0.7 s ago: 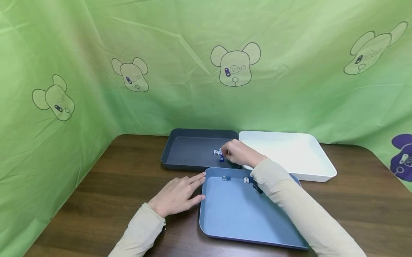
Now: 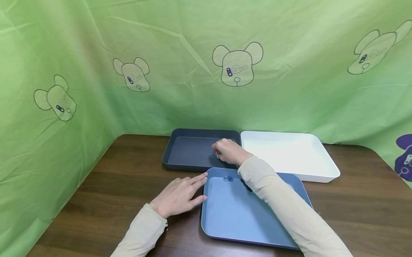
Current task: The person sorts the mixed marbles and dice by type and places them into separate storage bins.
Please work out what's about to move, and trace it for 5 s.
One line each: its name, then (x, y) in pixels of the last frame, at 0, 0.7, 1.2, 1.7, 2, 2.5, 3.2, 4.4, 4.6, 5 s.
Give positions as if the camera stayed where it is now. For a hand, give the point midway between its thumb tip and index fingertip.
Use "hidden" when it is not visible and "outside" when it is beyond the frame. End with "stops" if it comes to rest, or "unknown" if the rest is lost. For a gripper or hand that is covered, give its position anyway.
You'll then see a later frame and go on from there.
white die: (248, 180) (248, 180) (248, 180) (248, 180) (248, 180) (248, 180) (247, 180) (245, 177) (243, 174) (241, 168)
right hand: (228, 155) (240, 156) (244, 162) (246, 166) (249, 169) (252, 174) (256, 180) (253, 178) (253, 175) (251, 168)

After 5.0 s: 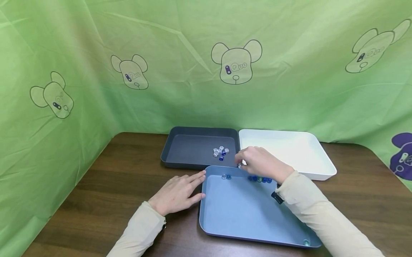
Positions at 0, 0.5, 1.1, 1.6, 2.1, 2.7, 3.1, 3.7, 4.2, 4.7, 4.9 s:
white die: (239, 166) (238, 160) (235, 157) (231, 156) (228, 157) stops
right hand: (249, 166) (247, 161) (245, 157) (241, 155) (238, 156) (239, 155) (237, 155) (239, 156) (244, 160) (251, 165) (255, 167)

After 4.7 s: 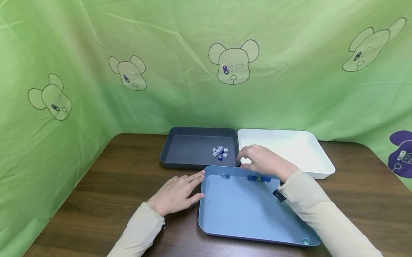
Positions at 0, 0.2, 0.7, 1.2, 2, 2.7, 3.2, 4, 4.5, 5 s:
right hand: (250, 164) (254, 167) (264, 172) (282, 177) (308, 188) (306, 187) (314, 199) (309, 186) stops

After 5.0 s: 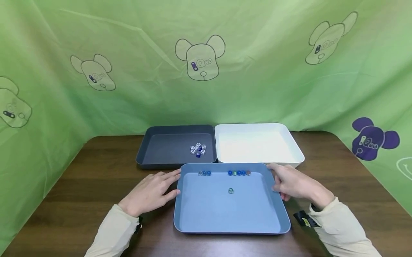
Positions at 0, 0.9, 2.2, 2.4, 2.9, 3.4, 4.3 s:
clear glass marble: (200, 173) (200, 173) hidden hidden hidden (201, 185) hidden
left hand: (191, 182) (206, 172) (212, 177) (213, 178) (212, 177) (210, 180) (225, 189)
right hand: (279, 177) (280, 180) (282, 188) stops

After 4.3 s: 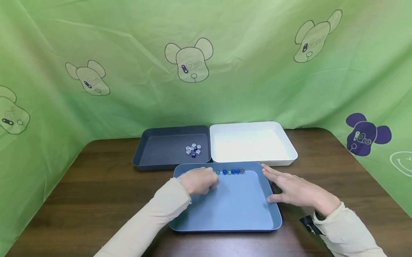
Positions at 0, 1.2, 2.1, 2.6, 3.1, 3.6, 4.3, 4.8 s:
left hand: (218, 188) (229, 164) (230, 150) (230, 146) (228, 145) (227, 147) (224, 151) (222, 160)

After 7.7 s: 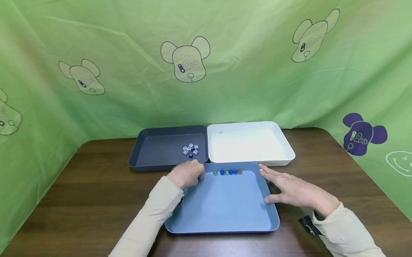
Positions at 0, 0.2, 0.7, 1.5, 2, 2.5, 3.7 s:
light blue glass marble: hidden hidden hidden (208, 162) (208, 160) (210, 159) (214, 154)
left hand: (209, 179) (210, 179) (215, 173) (220, 164) (221, 160) (223, 160) (227, 154)

